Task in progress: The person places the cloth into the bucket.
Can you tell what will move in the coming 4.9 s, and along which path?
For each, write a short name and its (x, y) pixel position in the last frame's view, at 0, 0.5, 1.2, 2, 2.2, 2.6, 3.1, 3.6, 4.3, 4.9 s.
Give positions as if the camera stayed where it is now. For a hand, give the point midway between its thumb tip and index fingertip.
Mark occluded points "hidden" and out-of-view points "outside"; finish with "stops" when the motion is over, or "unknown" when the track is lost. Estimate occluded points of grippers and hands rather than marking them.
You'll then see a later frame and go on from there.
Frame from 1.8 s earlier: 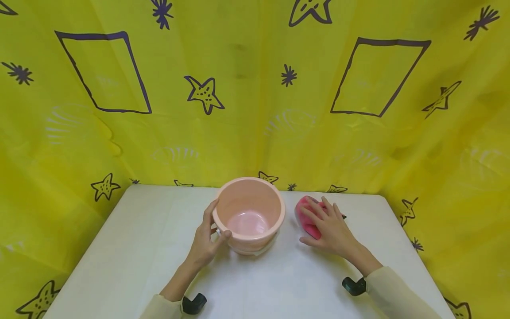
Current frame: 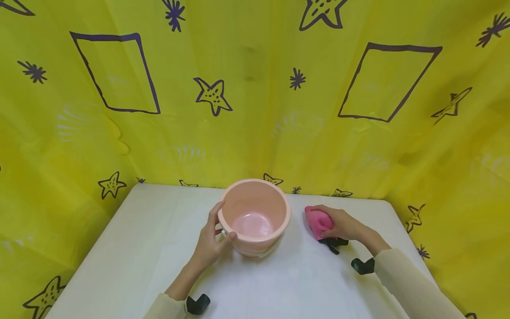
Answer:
pink cloth with black trim: (321, 223) (328, 224) (332, 220) (334, 202) (331, 198) (317, 186) (287, 177) (259, 185) (246, 207) (243, 210)
right hand: (319, 223) (325, 223) (328, 218) (330, 203) (328, 198) (313, 187) (283, 177) (255, 187) (244, 211) (242, 212)

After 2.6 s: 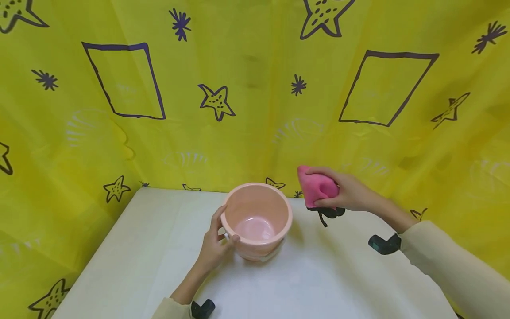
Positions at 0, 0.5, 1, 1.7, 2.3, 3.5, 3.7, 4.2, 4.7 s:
pink cloth with black trim: (318, 189) (289, 180) (261, 188) (249, 210) (246, 213) (250, 225) stops
right hand: (315, 190) (285, 180) (257, 189) (247, 214) (245, 215) (250, 209) (252, 209) (257, 205) (261, 205)

